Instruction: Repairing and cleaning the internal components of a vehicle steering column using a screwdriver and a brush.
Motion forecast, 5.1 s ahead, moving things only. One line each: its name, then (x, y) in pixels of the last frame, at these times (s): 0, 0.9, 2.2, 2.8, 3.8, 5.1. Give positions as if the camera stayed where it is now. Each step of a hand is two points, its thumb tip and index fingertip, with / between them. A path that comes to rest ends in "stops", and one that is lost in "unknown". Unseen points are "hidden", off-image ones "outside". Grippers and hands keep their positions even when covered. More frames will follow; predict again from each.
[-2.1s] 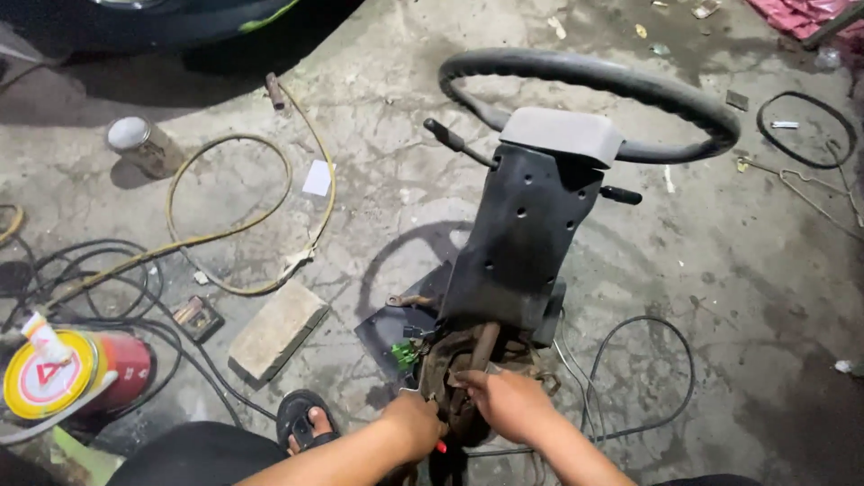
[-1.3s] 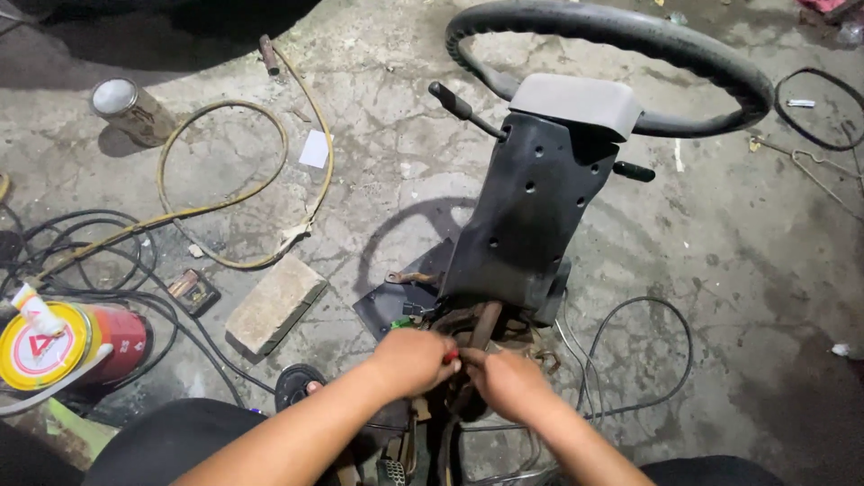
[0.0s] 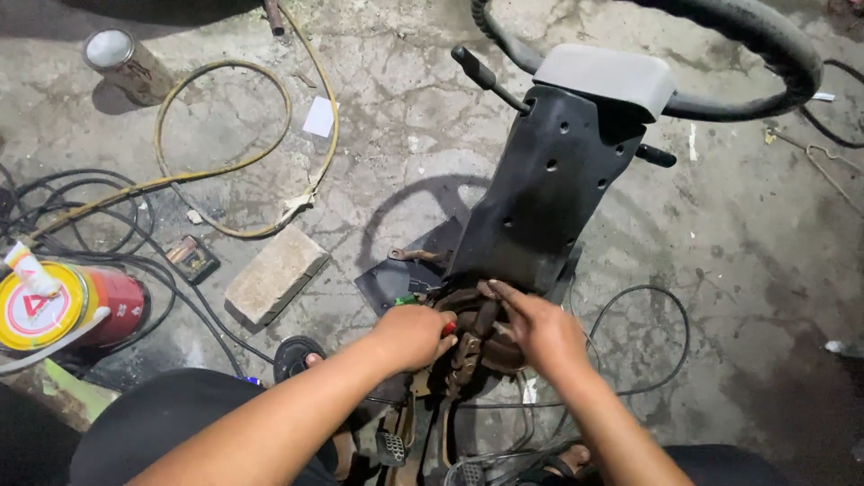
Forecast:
red-handled screwdriver: (450, 328) (449, 313) (451, 331) (446, 334) (448, 342) (452, 347)
small paintbrush: (501, 321) (499, 341) (486, 341) (494, 334) stops
left hand: (454, 340)/(447, 329) (467, 325)/(461, 298) (461, 343)/(461, 320) (451, 345)/(446, 335) (451, 348)/(453, 329) (446, 357)/(455, 335)
right hand: (507, 309)/(494, 282) (506, 345)/(498, 330) (493, 362)/(494, 347) (472, 346)/(466, 330) (471, 347)/(469, 340) (472, 346)/(465, 330)

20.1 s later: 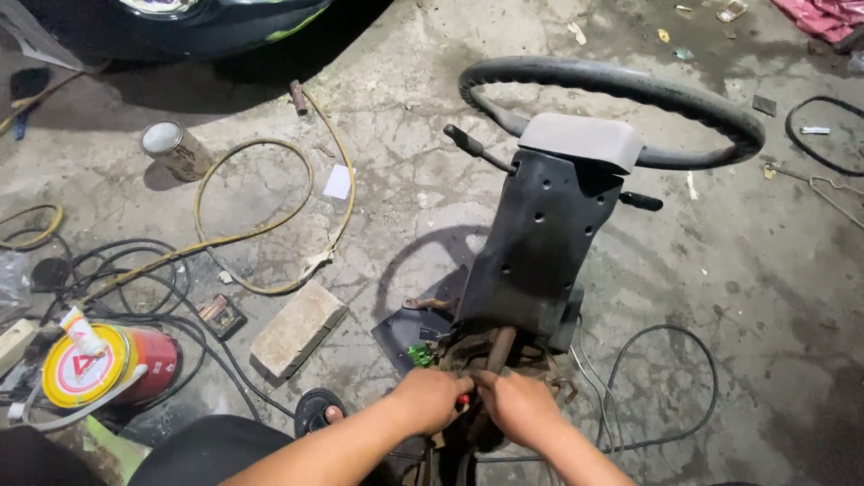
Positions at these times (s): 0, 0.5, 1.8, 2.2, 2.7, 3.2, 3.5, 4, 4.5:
left hand: (458, 409)/(469, 387) (456, 407)/(471, 389) (459, 407)/(471, 386) (458, 409)/(470, 387) (463, 395)/(464, 381) (463, 390)/(465, 377) (461, 391)/(462, 379) stops

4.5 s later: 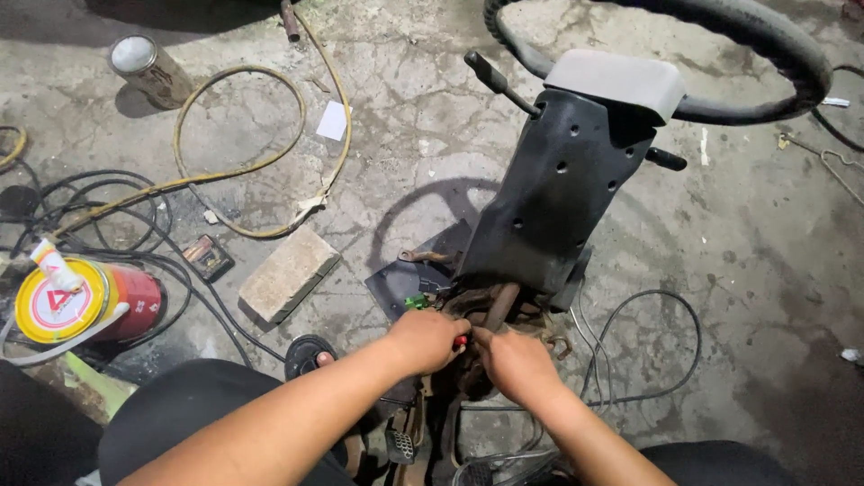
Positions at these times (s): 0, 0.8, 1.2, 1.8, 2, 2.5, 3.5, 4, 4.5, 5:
small paintbrush: (501, 331) (501, 331) (502, 330) (501, 330) (502, 331) (502, 331) (499, 337) (507, 344) (513, 343) (506, 348)
left hand: (457, 349)/(466, 329) (460, 350)/(466, 332) (461, 347)/(462, 333) (453, 352)/(463, 332) (455, 351)/(464, 331) (452, 351)/(466, 332) (467, 341)/(466, 328) (455, 345)/(465, 324) (446, 353)/(472, 330) (440, 352)/(479, 330)
right hand: (480, 344)/(474, 333) (480, 345)/(477, 333) (477, 341)/(475, 326) (482, 346)/(471, 335) (483, 346)/(476, 335) (475, 342)/(472, 329) (497, 341)/(481, 321) (510, 356)/(505, 355) (517, 368)/(500, 360) (511, 358)/(501, 349)

